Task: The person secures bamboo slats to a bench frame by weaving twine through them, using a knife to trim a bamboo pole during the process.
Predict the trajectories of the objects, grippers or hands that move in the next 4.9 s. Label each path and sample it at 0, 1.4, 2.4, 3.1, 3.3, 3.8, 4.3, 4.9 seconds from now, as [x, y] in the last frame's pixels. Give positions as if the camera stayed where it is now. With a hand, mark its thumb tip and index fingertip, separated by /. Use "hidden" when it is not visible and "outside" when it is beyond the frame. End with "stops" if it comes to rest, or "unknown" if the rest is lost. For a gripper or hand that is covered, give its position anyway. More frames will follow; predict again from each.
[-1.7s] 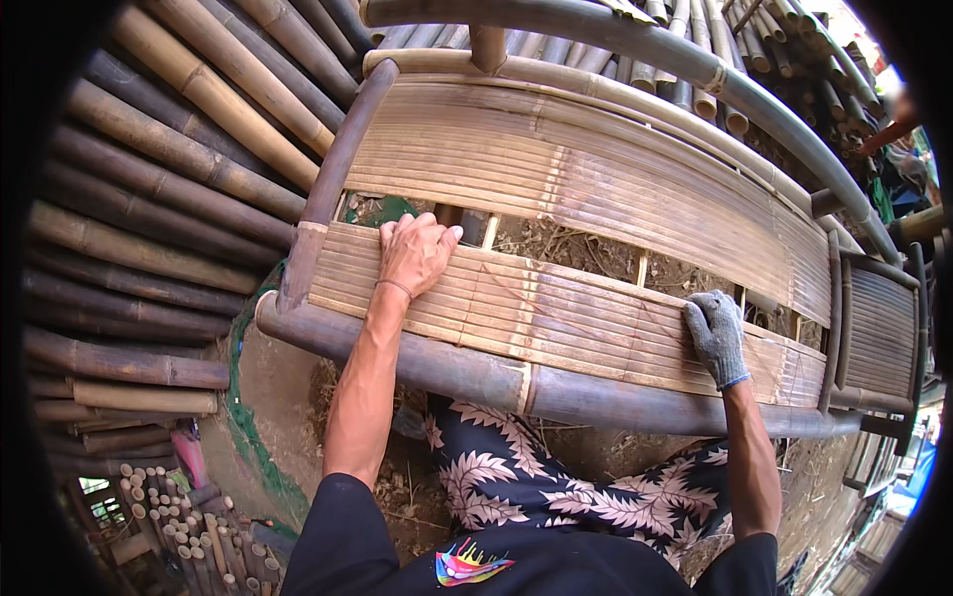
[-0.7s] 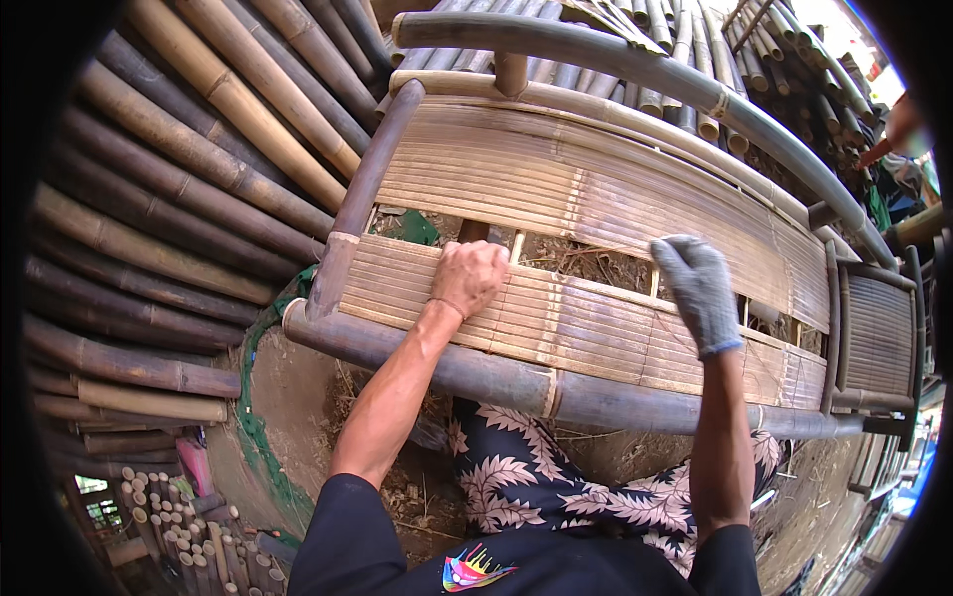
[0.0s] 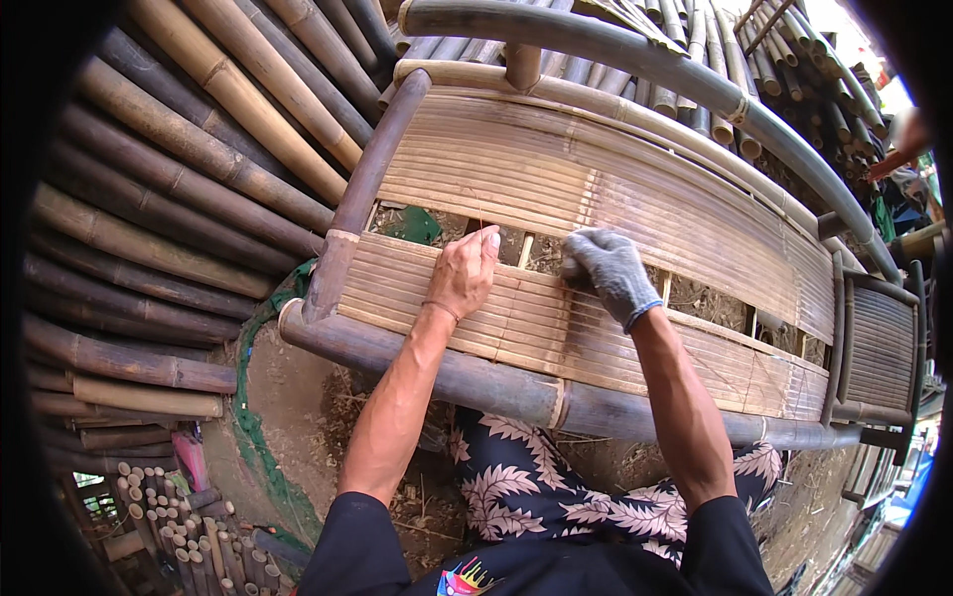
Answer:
thin orange twine: [533, 256] [561, 237] [514, 261] [508, 255] [554, 278] [565, 303] [527, 282] [514, 275]
left hand: [495, 235]/[492, 227] [486, 241]/[480, 242] [502, 250]/[498, 245] [497, 242]/[499, 224] [515, 263]/[527, 243] [560, 347]/[556, 333] [518, 265]/[516, 265] [504, 264]/[502, 256]
right hand: [571, 240]/[566, 249] [608, 260]/[605, 258] [537, 254]/[538, 247] [517, 262]/[521, 261] [566, 279]/[568, 277] [559, 260]/[558, 279] [520, 286]/[531, 274] [531, 308]/[534, 296]

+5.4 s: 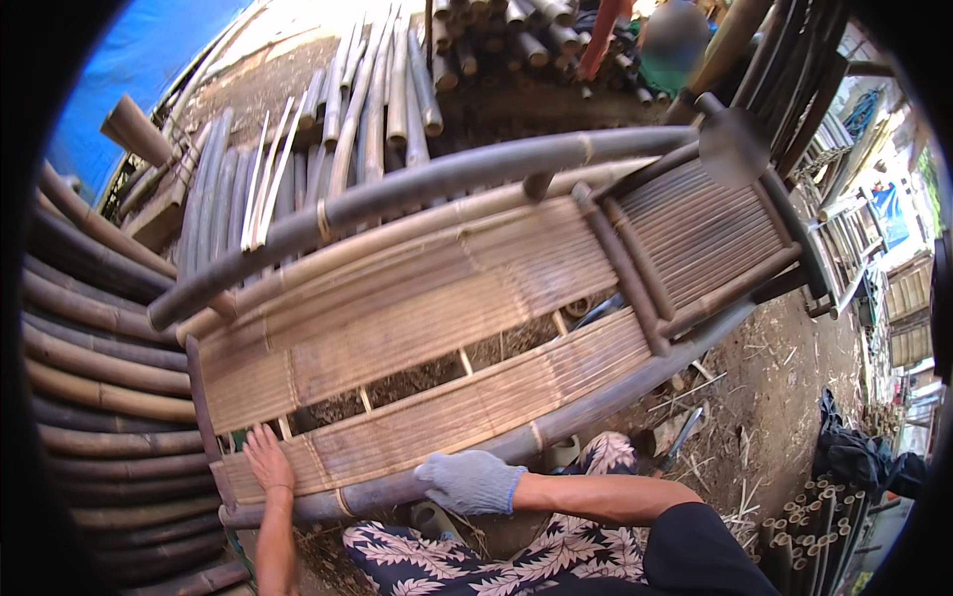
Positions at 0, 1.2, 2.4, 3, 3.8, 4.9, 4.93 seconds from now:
orange mesh netting bundle: [602, 37] outside hidden outside hidden outside outside
left hand: [275, 446]/[264, 428] [577, 401]/[547, 404] unknown
right hand: [433, 490]/[428, 472] outside [799, 17]/[797, 29] [751, 8]/[721, 11] outside outside outside

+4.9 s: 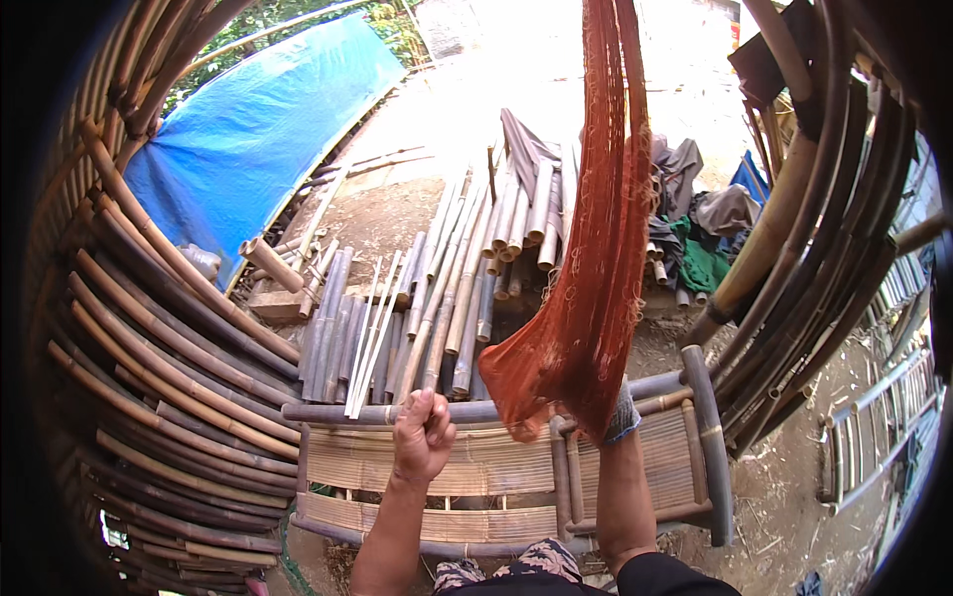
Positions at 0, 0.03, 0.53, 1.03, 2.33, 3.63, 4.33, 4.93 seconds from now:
orange mesh netting bundle: [599, 253] [605, 259] [641, 291] [630, 315] [627, 326] [604, 361] [616, 344] [627, 316]
left hand: [427, 396]/[430, 415] [430, 410]/[430, 429] [431, 511]/[424, 522] [403, 466]/[391, 470] [373, 585]/[363, 584] [383, 547]/[373, 537] [552, 337]/[557, 344] [406, 480]/[401, 502]
right hand: [557, 376]/[561, 356] [565, 380]/[571, 358] [640, 364]/[637, 350] [659, 431]/[635, 394] [595, 460]/[593, 459] [574, 470]/[561, 468] [579, 476]/[568, 476] [603, 458]/[599, 466]

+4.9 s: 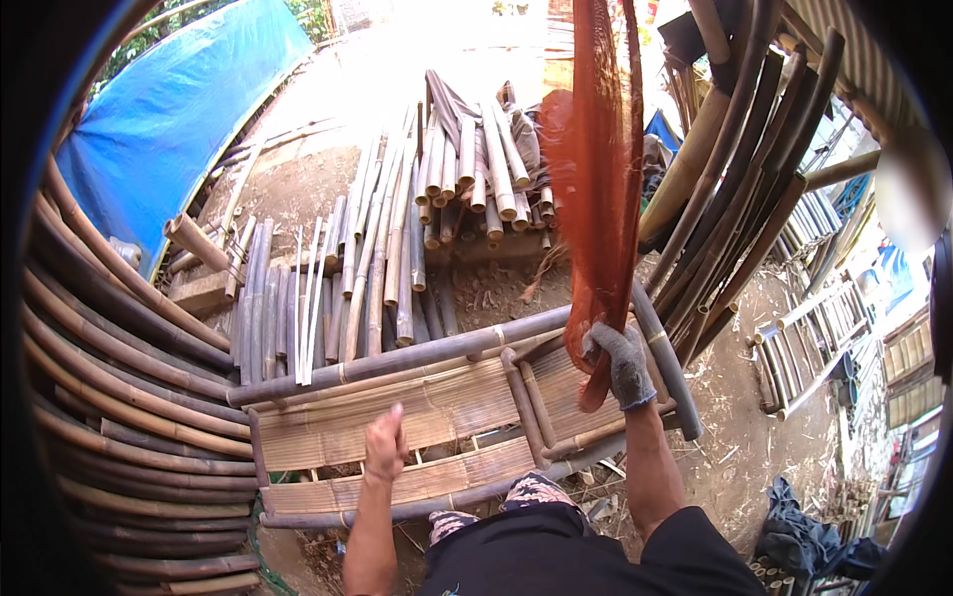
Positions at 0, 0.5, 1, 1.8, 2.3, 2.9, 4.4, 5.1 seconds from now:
orange mesh netting bundle: [599, 201] [611, 194] [646, 231] [628, 213] [647, 226] [613, 209] [627, 218] [632, 222]
left hand: [395, 417]/[394, 444] [348, 585]/[332, 587] [512, 193]/[504, 187] [416, 451]/[402, 441] [538, 276]/[545, 302] [587, 266]/[588, 260] [416, 448]/[401, 433] [389, 512]/[381, 509]
right hand: [600, 326]/[596, 336] [608, 312]/[607, 316] [663, 368]/[653, 370] [634, 338]/[626, 343] [662, 353]/[649, 356] [619, 344]/[610, 354] [638, 345]/[634, 336] [637, 342]/[634, 346]

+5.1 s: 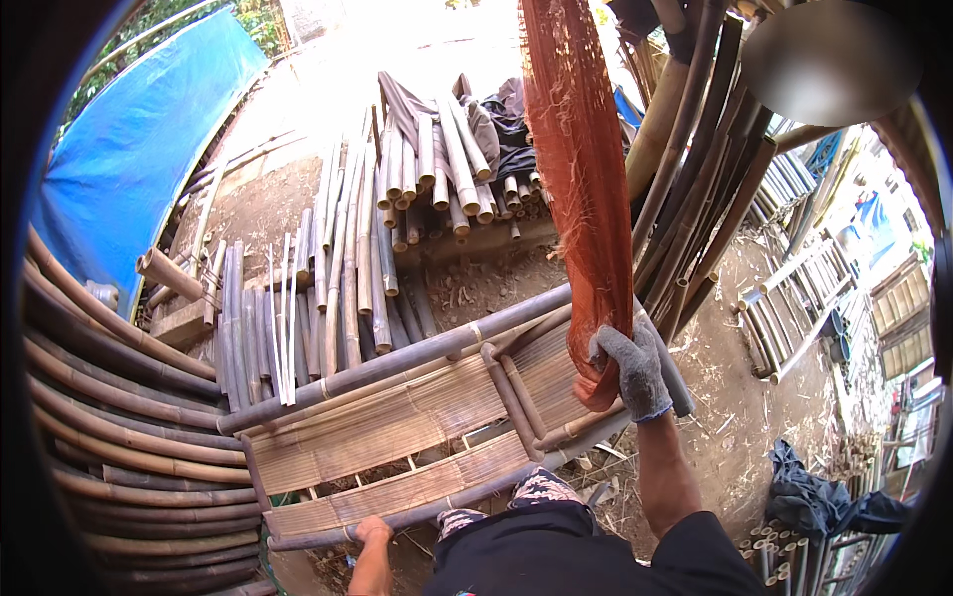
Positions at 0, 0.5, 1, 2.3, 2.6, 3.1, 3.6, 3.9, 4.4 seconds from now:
orange mesh netting bundle: [587, 201] [582, 206] [568, 210] [590, 210] [565, 195] [434, 212] [434, 212] [434, 212] hidden
thin orange twine strand: hidden hidden hidden [497, 292] [451, 393] [380, 544] [424, 553] [451, 554] [429, 498]
left hand: [386, 522]/[378, 520] [542, 280]/[541, 277] [507, 255]/[514, 264] [494, 333]/[500, 366] [423, 480]/[418, 490] [291, 536]/[292, 542] [352, 554]/[352, 542] [416, 558]/[419, 547] [347, 508]/[356, 516]
right hand: [605, 328]/[602, 333] [597, 335]/[595, 341] [580, 327]/[581, 334] [605, 315]/[604, 322] [570, 316]/[605, 274] [484, 537]/[482, 538] [523, 527]/[522, 524] [491, 552]/[493, 554] [533, 470]/[535, 476]

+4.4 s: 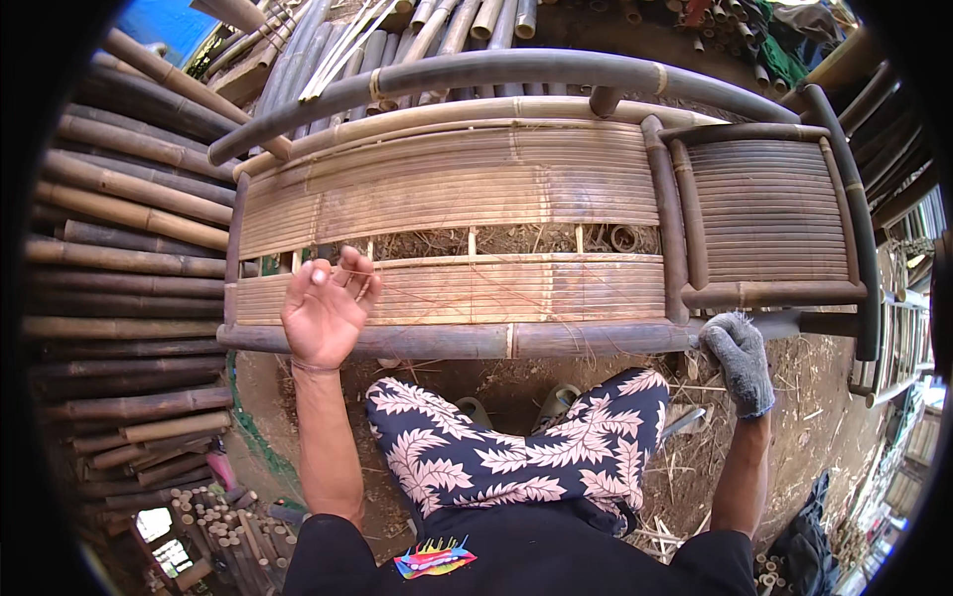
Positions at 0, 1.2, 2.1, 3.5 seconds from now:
thin orange twine strand: [499, 298] [531, 309] [555, 320] [555, 319]
left hand: [305, 264]/[314, 285] [533, 364]/[533, 361] [569, 375]/[580, 374] [549, 358]/[548, 364]
right hand: [709, 331]/[704, 345] [554, 417]/[565, 393] [551, 422]/[544, 415] [580, 386]/[575, 349]

